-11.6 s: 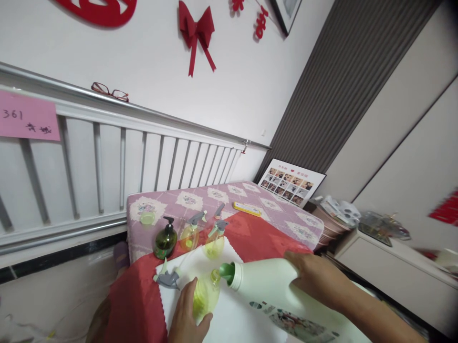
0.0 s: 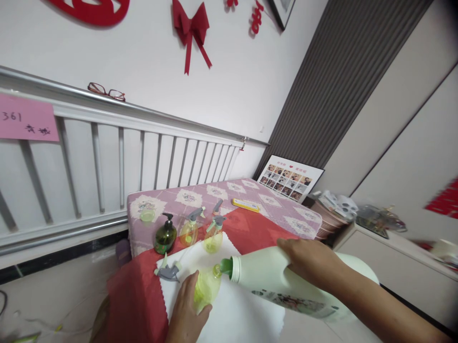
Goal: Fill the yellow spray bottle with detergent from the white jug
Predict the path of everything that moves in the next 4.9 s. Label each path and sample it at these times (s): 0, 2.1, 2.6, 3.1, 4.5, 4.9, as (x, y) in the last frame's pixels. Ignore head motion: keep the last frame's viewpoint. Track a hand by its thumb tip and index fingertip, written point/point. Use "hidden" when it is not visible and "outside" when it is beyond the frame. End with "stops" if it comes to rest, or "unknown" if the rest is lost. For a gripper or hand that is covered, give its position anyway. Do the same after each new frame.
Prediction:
white detergent jug: hidden hidden hidden (287, 287) (268, 264) (267, 266)
left hand: (201, 304)/(195, 273) (201, 304)/(195, 273) (201, 304)/(196, 273) (201, 304)/(194, 273) (183, 298)/(173, 271) (158, 281)/(167, 262)

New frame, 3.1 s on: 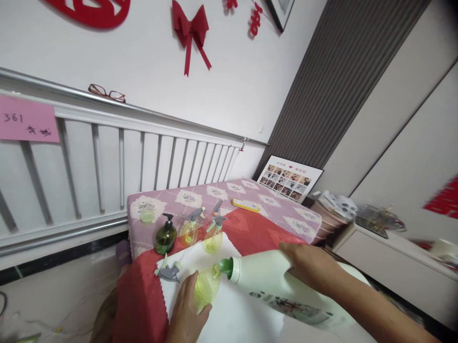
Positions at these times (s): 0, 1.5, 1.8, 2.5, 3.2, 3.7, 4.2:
white detergent jug: (286, 286) (267, 264) (266, 265) (264, 260) stops
gray trigger spray head with tube: (168, 272) (168, 272) (168, 271) (164, 287) (208, 271) (260, 252) (221, 248)
left hand: (201, 304)/(194, 273) (183, 298)/(173, 271) (159, 282)/(167, 263) (155, 299)/(164, 280) unknown
right hand: (300, 268)/(287, 264) (266, 278)/(265, 276) (265, 278)/(266, 276) unknown

